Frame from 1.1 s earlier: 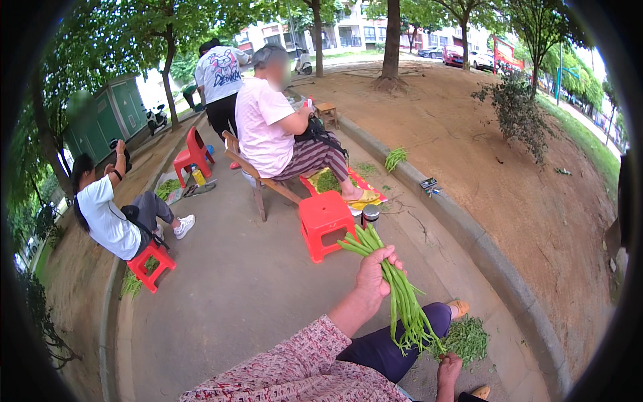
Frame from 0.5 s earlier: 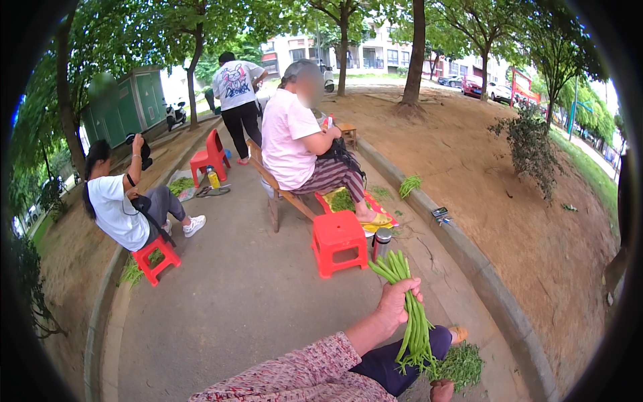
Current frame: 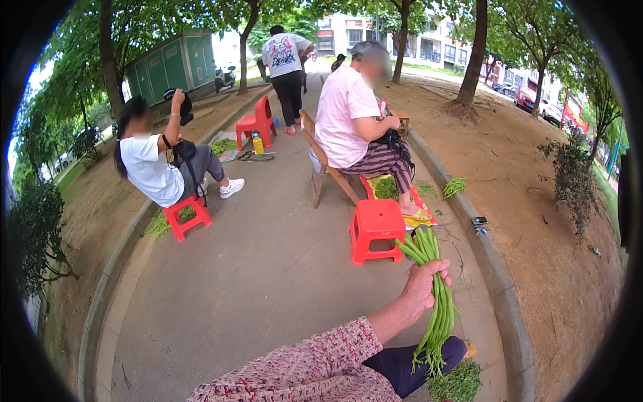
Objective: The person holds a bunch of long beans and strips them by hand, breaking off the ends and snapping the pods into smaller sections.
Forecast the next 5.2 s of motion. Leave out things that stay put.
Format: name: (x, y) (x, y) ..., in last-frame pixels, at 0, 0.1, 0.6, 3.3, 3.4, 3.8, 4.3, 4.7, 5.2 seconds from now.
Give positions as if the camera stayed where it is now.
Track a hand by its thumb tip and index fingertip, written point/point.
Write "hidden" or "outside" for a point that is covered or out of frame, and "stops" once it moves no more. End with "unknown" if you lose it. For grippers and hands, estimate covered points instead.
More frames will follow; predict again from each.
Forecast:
bunch of green long beans: (438, 293) (438, 293) (450, 301) hidden hidden hidden outside hidden outside
left hand: (445, 262)/(441, 265) (443, 260)/(439, 265) (459, 271)/(455, 269) (449, 367)/(460, 353) (446, 371)/(461, 356) (429, 366)/(453, 350) (431, 363)/(455, 354) (433, 360)/(458, 353) (438, 359)/(462, 351)
right hand: (442, 388)/(445, 390) (444, 388)/(447, 390) (477, 375)/(486, 372) unknown

